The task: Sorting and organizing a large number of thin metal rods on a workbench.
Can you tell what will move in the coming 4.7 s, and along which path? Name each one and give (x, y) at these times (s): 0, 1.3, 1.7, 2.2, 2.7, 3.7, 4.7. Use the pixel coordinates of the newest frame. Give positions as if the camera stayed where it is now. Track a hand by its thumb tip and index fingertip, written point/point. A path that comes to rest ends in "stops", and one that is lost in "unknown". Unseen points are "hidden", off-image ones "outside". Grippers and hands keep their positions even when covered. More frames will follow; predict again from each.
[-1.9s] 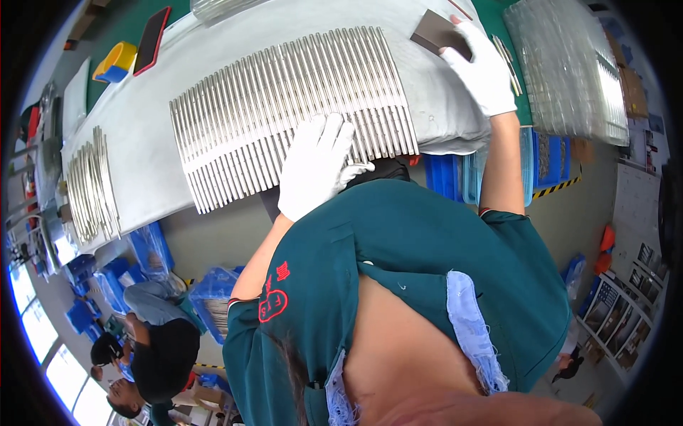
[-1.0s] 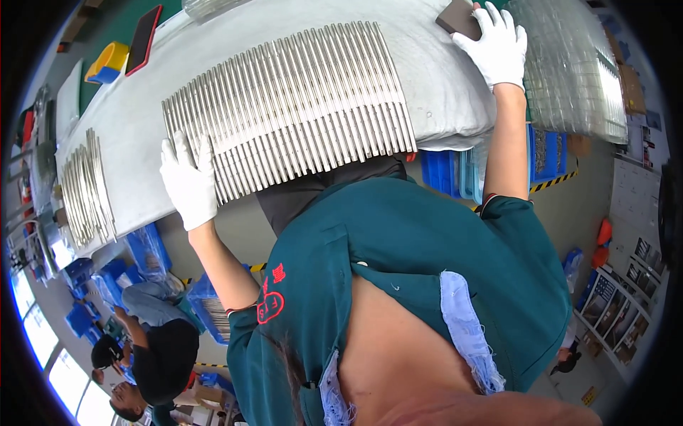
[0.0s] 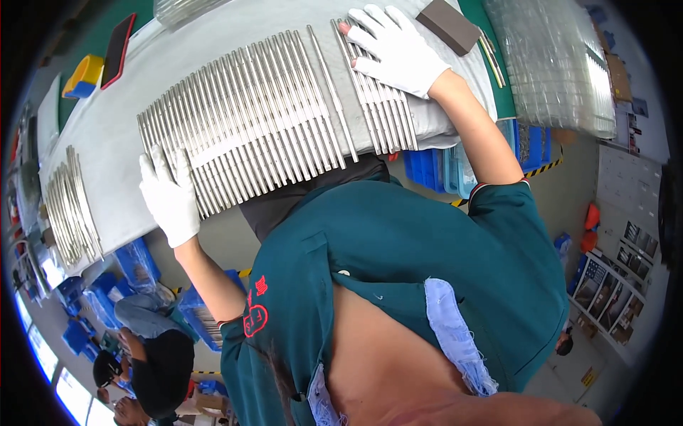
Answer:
dark grey sanding block: (448, 27) (448, 27) (448, 27) (448, 27) (426, 34) (379, 53) (388, 93)
left hand: (181, 162)/(164, 147) (185, 151)/(159, 143) (182, 160)/(167, 140) (183, 151)/(159, 142) (189, 152)/(165, 142) (347, 160)/(354, 129) (362, 166)/(359, 143)
right hand: (358, 64)/(349, 26) (296, 85)/(269, 49) (299, 84)/(274, 47) (281, 93)/(256, 57) (403, 27)/outside (392, 69)/(402, 38) (408, 107)/(387, 74)

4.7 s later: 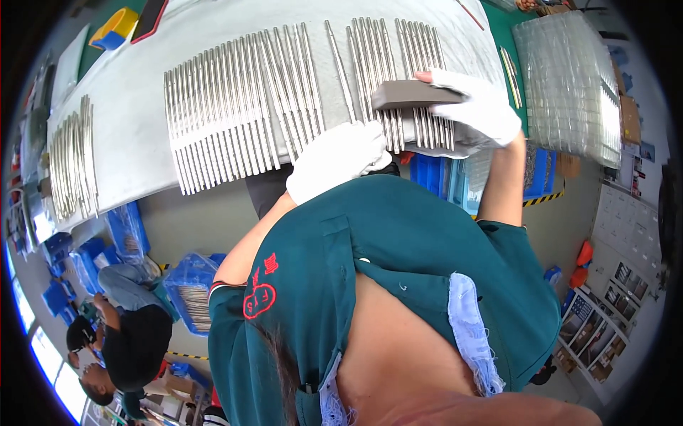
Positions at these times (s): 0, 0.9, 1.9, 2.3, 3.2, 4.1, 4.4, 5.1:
dark grey sanding block: (414, 95) (441, 63) (443, 38) (451, 30) (461, 27) (455, 25) (455, 25) (407, 36)
row of thin metal rods: (299, 98) (298, 96) (294, 94) (293, 95) (325, 93) (323, 92) (328, 91) (321, 85)
left hand: (377, 160)/(378, 139) (382, 162)/(386, 145) (387, 157)/(376, 92) (270, 102)/(258, 75) (251, 100)/(230, 73) (250, 91)/(229, 67) (216, 87)/(202, 60) (338, 172)/(338, 167)
right hand: (432, 110)/(416, 76) (455, 87)/(454, 44) (452, 52)/(452, 31) (458, 45)/(471, 21) (461, 37)/(487, 23) (455, 37)/(479, 22) (456, 37)/(479, 23) (434, 31)/(452, 2)

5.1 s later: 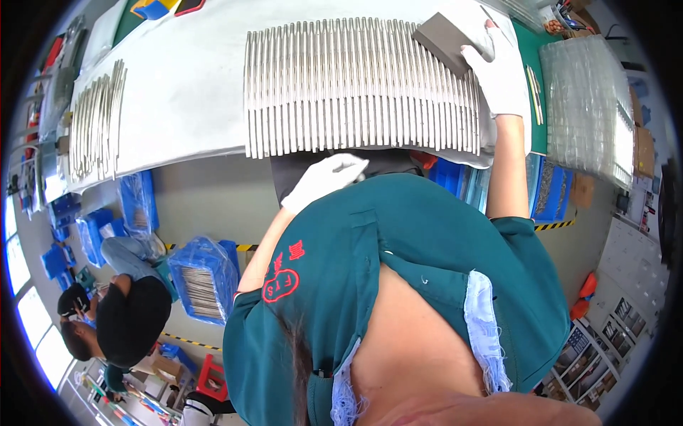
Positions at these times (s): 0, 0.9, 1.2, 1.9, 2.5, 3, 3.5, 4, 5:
dark grey sanding block: (444, 44) (449, 45) (449, 45) (398, 7) (295, 63) (236, 98) (215, 111) (212, 98) (205, 106)
single thin metal rod: hidden (429, 51) (352, 86) (238, 136) (240, 137) (256, 141) (257, 144) (259, 141) (254, 146)
left hand: (363, 167)/(363, 163) (346, 132)/(341, 115) (335, 133)/(333, 128) (235, 141)/(248, 150) (237, 135)/(254, 142) (251, 147)/(266, 145) (261, 146)/(257, 141) (264, 143)/(257, 138) (259, 153)/(254, 144)
right hand: (467, 44)/(486, 19) (434, 60)/(423, 45) (353, 70)/(341, 68) (407, 44)/(408, 1) (332, 87)/(307, 52) (315, 109)/(274, 95) (290, 102)/(256, 100) (284, 89)/(249, 82) (273, 115)/(240, 110)

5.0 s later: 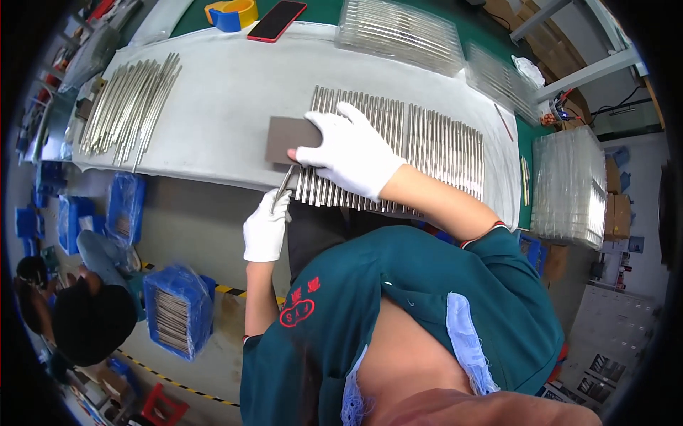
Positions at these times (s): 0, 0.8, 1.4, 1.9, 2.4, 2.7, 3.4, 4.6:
dark grey sanding block: (293, 141) (319, 152) (308, 141) (282, 140) (316, 148) (330, 152) (299, 140) (356, 158)
single thin metal rod: (281, 192) (277, 187) (290, 187) (294, 184) (296, 186) (297, 178) (297, 184) (302, 179)
left hand: (284, 200)/(280, 190) (275, 193)/(275, 188) (293, 194)/(286, 188) (299, 190)/(291, 184) (300, 188)/(295, 183) (296, 185)/(299, 190) (302, 192)/(298, 185) (302, 191)/(300, 184)
right hand: (318, 168)/(293, 154) (334, 178)/(308, 161) (342, 167)/(317, 149) (321, 162)/(299, 146) (356, 168)/(329, 150) (372, 178)/(343, 156) (337, 160)/(313, 143) (390, 182)/(365, 162)

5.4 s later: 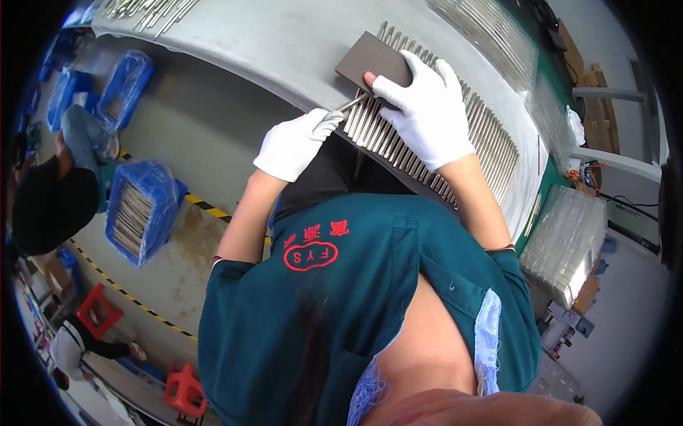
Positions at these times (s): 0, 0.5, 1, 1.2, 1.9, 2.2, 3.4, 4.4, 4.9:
dark grey sanding block: (374, 65) (394, 100) (383, 67) (403, 100) (395, 100) (386, 68) (420, 119) (403, 106) (437, 113)
single thin metal rod: (335, 112) (337, 112) (335, 112) (334, 114) (334, 116) (336, 114) (334, 115) (313, 118) (309, 114)
left hand: (331, 126)/(329, 117) (331, 121)/(332, 112) (332, 126)/(331, 117) (333, 126)/(333, 115) (324, 129)/(329, 115) (329, 130)/(333, 116) (329, 129)/(329, 119) (308, 131)/(310, 117) (300, 124)/(298, 118)
right hand: (386, 106)/(372, 77) (410, 142)/(394, 114) (396, 110)/(381, 81) (416, 145)/(404, 113) (404, 135)/(389, 108) (397, 112)/(385, 81) (432, 160)/(421, 129) (403, 145)/(386, 114) (422, 163)/(419, 125)

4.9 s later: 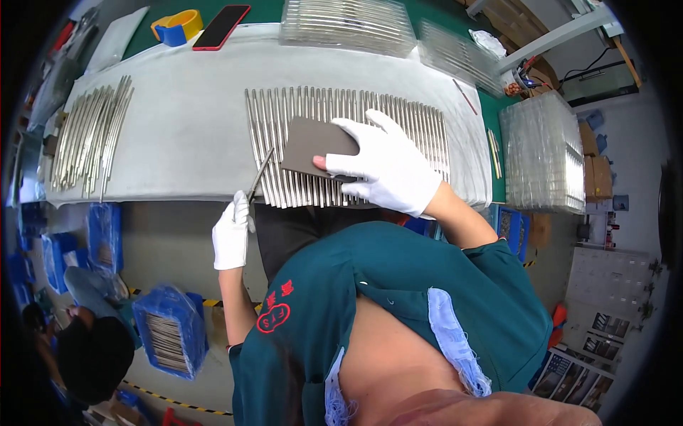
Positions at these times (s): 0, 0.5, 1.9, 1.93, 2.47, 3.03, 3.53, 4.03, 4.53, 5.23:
dark grey sanding block: (318, 147) (289, 157) (459, 121) (458, 121) (474, 125) (474, 125) (474, 125) (474, 125) (474, 122) (382, 98)
single thin metal rod: (251, 194) (253, 193) (132, 219) (140, 211) (240, 150) hidden hidden hidden hidden (211, 115)
left hand: (248, 206)/(245, 201) (248, 209)/(244, 197) (148, 206)/(152, 195) (158, 196)/(160, 184) (232, 143)/(242, 132) (258, 134)/(250, 119) (218, 180)/(214, 159) (284, 208)/(254, 163) (261, 195)/(248, 162) (202, 109)/(205, 103)
right hand: (348, 187)/(322, 160) (317, 184)/(288, 171) (451, 136)/(466, 116) (452, 136)/(466, 116) (435, 146)/(442, 118) (403, 153)/(398, 121) (362, 217)/(361, 160) (355, 209)/(359, 152) (465, 136)/(484, 119) (394, 131)/(405, 99)

